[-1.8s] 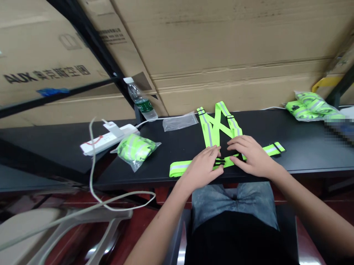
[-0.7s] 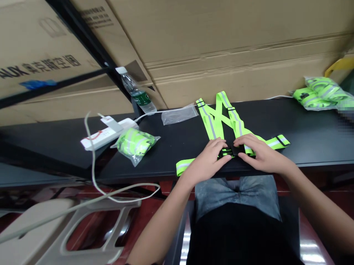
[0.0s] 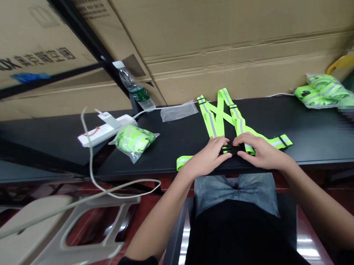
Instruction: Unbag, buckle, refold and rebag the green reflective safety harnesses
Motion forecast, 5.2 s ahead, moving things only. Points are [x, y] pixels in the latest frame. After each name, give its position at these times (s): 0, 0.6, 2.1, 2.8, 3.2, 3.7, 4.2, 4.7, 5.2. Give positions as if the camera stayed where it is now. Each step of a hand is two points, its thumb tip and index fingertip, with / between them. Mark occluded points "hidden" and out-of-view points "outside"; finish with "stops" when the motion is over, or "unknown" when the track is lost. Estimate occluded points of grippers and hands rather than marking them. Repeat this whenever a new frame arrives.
left hand: [232, 154]/[232, 147] [234, 165]/[234, 132] [241, 171]/[244, 147] [258, 168]/[256, 145] [244, 164]/[240, 144] [233, 161]/[233, 151] [236, 162]/[237, 149] [198, 171]/[193, 170] [216, 142]/[204, 133]
right hand: [239, 153]/[234, 147] [235, 156]/[230, 141] [266, 143]/[276, 127] [281, 124]/[290, 122] [250, 134]/[252, 135] [235, 150]/[236, 146] [243, 148]/[234, 145] [241, 151]/[231, 146] [241, 157]/[233, 146]

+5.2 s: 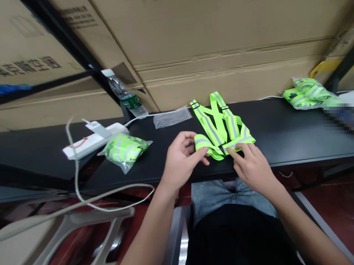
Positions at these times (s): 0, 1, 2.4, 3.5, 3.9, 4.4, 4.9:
neon green reflective safety harness: [222, 130] [228, 126] [224, 127] [233, 136] [229, 134] [229, 131] [227, 130]
left hand: [210, 146]/[197, 138] [240, 147]/[242, 146] [237, 155]/[237, 153] [230, 157]/[229, 150] [229, 144]/[227, 147] [229, 142]/[231, 145] [231, 142]/[235, 134]
right hand: [237, 159]/[228, 149] [238, 167]/[233, 163] [238, 144]/[232, 139] [244, 158]/[246, 161] [241, 146]/[238, 139] [240, 144]/[236, 136] [241, 142]/[236, 129]

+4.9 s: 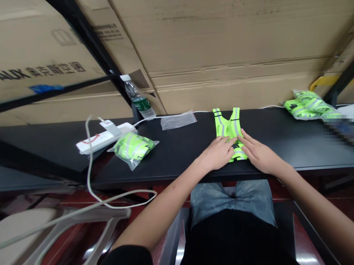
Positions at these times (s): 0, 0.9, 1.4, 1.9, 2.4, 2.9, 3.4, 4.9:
left hand: [233, 147]/[236, 140] [236, 151]/[231, 150] [232, 156]/[233, 146] [232, 135]/[228, 146] [227, 133]/[226, 136] [233, 140]/[231, 140] [232, 145]/[230, 135] [223, 125]/[221, 117]
right hand: [242, 148]/[238, 135] [243, 149]/[238, 140] [242, 157]/[242, 153] [245, 146]/[244, 149] [240, 138]/[240, 132] [240, 153]/[236, 140] [241, 145]/[237, 139] [231, 128]/[231, 133]

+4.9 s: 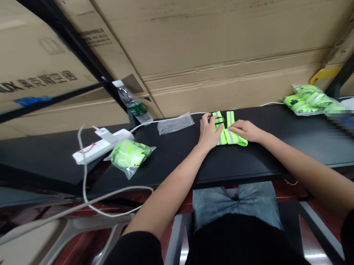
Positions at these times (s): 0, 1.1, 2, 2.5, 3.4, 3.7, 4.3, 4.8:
left hand: [221, 125]/[219, 117] [222, 113]/[219, 117] [222, 127]/[224, 128] [225, 132]/[226, 129] stops
right hand: [229, 129]/[230, 134] [227, 130]/[228, 135] [228, 133]/[234, 135] [237, 141]/[228, 130] [241, 141]/[236, 139] [240, 141]/[238, 136] [245, 138]/[236, 136] [244, 128]/[248, 133]

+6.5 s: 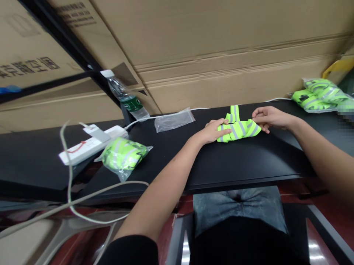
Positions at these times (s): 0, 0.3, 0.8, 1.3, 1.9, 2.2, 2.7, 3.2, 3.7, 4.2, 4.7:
neon green reflective safety harness: [238, 128] [236, 128] [233, 128] [234, 129] [234, 124] [232, 126] [234, 127] [236, 126] [231, 119] [226, 116] [228, 118]
left hand: [231, 131]/[229, 126] [231, 130]/[228, 127] [231, 130]/[230, 127] [232, 129]/[228, 125] [228, 119]/[226, 123] [227, 119]/[224, 121] [237, 133]/[233, 119] [246, 130]/[233, 120] [238, 118]/[228, 121] [232, 106]/[229, 106] [232, 113]/[224, 111]
right hand: [250, 121]/[252, 120] [245, 120]/[246, 121] [247, 137]/[240, 121] [242, 137]/[235, 124] [240, 115]/[241, 123] [236, 114]/[237, 116] [237, 118]/[235, 123] [236, 116]/[235, 117] [237, 108]/[236, 118] [232, 99]/[233, 104] [230, 101]/[233, 111]

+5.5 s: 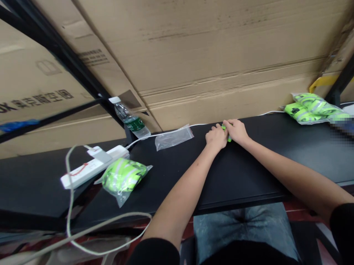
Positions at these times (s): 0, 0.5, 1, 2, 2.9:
neon green reflective safety harness: [226, 134] [219, 136] [218, 137] [220, 142] [228, 136]
left hand: [227, 128]/[220, 128] [220, 131]/[214, 126] [217, 126]/[214, 125] [219, 132]/[218, 131] [221, 131]/[224, 130]
right hand: [224, 122]/[224, 129] [221, 130]/[221, 127] [215, 137]/[218, 124] [224, 132]/[218, 128] [228, 122]/[228, 131]

